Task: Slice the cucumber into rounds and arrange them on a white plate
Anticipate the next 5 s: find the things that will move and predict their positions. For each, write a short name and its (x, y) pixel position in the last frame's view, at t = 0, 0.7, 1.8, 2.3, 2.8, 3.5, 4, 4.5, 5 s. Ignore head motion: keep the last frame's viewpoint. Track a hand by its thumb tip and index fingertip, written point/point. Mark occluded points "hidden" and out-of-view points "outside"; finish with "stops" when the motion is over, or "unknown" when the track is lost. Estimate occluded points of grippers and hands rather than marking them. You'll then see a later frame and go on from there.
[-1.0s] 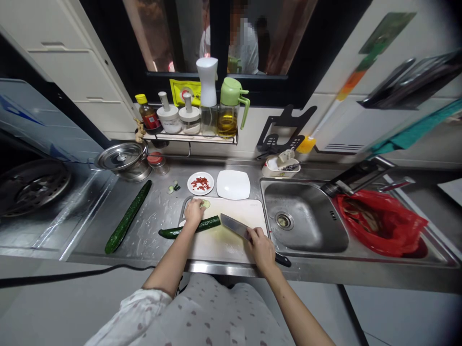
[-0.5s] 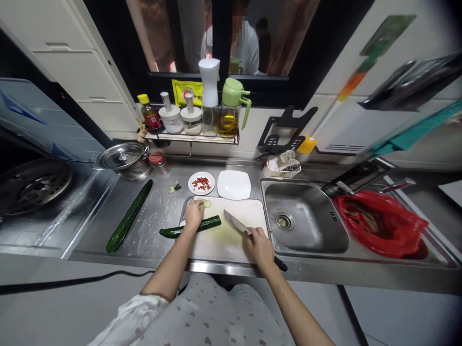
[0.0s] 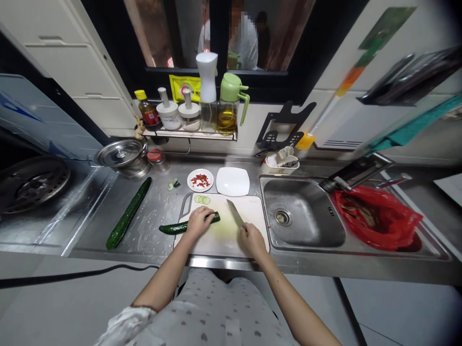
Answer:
black-handled kitchen knife: (241, 224) (231, 226) (225, 225) (229, 233) (226, 229) stops
right hand: (243, 228)/(241, 229) (232, 228)/(230, 228) (230, 233)/(227, 226) (234, 241)/(230, 235) (231, 237)/(227, 230) (231, 239)/(227, 231) (230, 237)/(226, 230) stops

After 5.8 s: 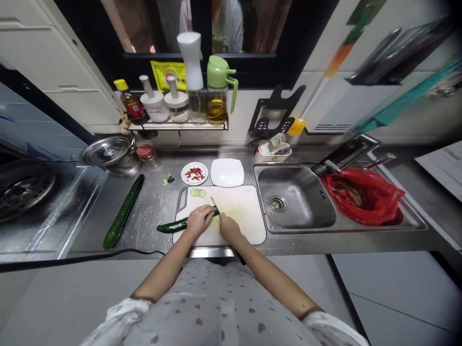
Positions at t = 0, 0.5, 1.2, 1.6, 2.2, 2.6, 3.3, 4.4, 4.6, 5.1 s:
black-handled kitchen knife: (220, 216) (222, 221) (218, 213) (223, 221) (226, 229) (230, 228) (235, 221) (234, 222) (237, 220) (236, 214)
thin cucumber slice: hidden hidden hidden hidden hidden (221, 212) (222, 212) (165, 179) stops
left hand: (213, 213)/(216, 209) (213, 213)/(216, 210) (213, 213)/(216, 209) (213, 213)/(216, 209) (213, 212)/(216, 210) (213, 212)/(216, 209) (212, 207)/(212, 201) (168, 183)/(164, 181) (166, 187)/(162, 184) (206, 211)/(207, 207)
right hand: (225, 224)/(221, 219) (227, 229)/(224, 224) (222, 221)/(219, 215) (227, 230)/(223, 225) (234, 239)/(229, 234) (237, 237)/(234, 233) (242, 225)/(234, 215) (244, 229)/(238, 220) (244, 227)/(239, 220) (237, 218)/(235, 222)

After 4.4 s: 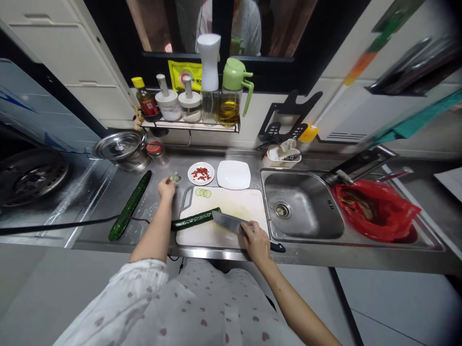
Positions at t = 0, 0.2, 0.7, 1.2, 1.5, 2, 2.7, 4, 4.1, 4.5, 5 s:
black-handled kitchen knife: (238, 226) (241, 224) (241, 218) (232, 220) (231, 219) (229, 217) (226, 217) (224, 218) (226, 220) stops
left hand: (174, 182)/(170, 179) (172, 185)/(168, 182) (210, 212)/(212, 208) (217, 219)/(218, 209) stops
right hand: (247, 234)/(241, 224) (248, 232)/(243, 224) (241, 222)/(239, 226) (233, 223)/(232, 222) (233, 223)/(232, 223) (232, 221)/(231, 221) (231, 223)/(230, 221) (231, 226)/(227, 221) (232, 229)/(228, 224) stops

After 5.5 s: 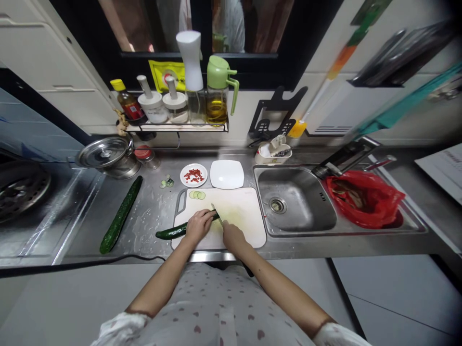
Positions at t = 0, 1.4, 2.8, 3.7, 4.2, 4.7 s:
black-handled kitchen knife: (223, 224) (221, 222) (224, 230) (228, 221) (234, 220) (234, 219)
left hand: (211, 218)/(215, 213) (211, 218)/(215, 213) (211, 218)/(215, 213) (205, 214)/(206, 206) (217, 221)/(221, 215) (221, 221)/(223, 222)
right hand: (227, 232)/(224, 227) (226, 230)/(221, 226) (229, 239)/(226, 234) (235, 225)/(230, 222) (237, 223)/(231, 215) (241, 223)/(235, 215)

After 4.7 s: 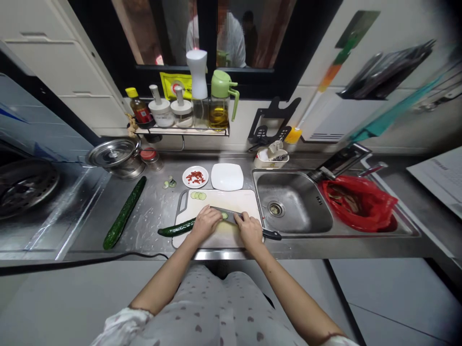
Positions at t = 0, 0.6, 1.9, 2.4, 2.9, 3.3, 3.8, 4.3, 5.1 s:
black-handled kitchen knife: (234, 218) (242, 216) (241, 216) (229, 218) (223, 220) (223, 219) (225, 225) stops
thin cucumber slice: (224, 215) (204, 198) stops
left hand: (222, 219)/(223, 220) (201, 199)/(201, 196) (204, 201)/(204, 198) (213, 215)/(215, 212) stops
right hand: (240, 222)/(235, 215) (249, 222)/(245, 216) (244, 220)/(243, 220) (231, 221)/(231, 221) (226, 223)/(225, 222) (226, 224)/(224, 222) (230, 233)/(226, 228) stops

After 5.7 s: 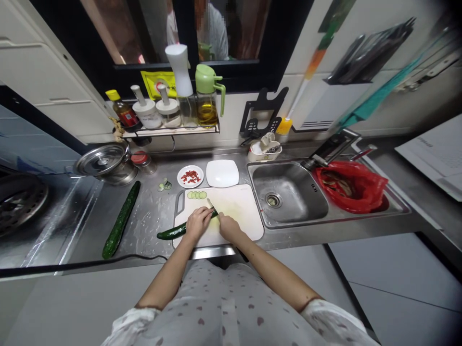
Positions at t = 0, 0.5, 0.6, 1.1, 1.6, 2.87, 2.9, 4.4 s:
black-handled kitchen knife: (219, 216) (222, 222) (221, 220) (222, 222) (221, 220) (221, 223) (222, 224) (234, 218)
right hand: (224, 224)/(220, 219) (228, 229)/(223, 224) (227, 228)/(222, 222) (228, 230)/(223, 224) (226, 228)/(222, 223) (227, 231)/(223, 226) (227, 232)/(223, 227) (241, 220)/(234, 213)

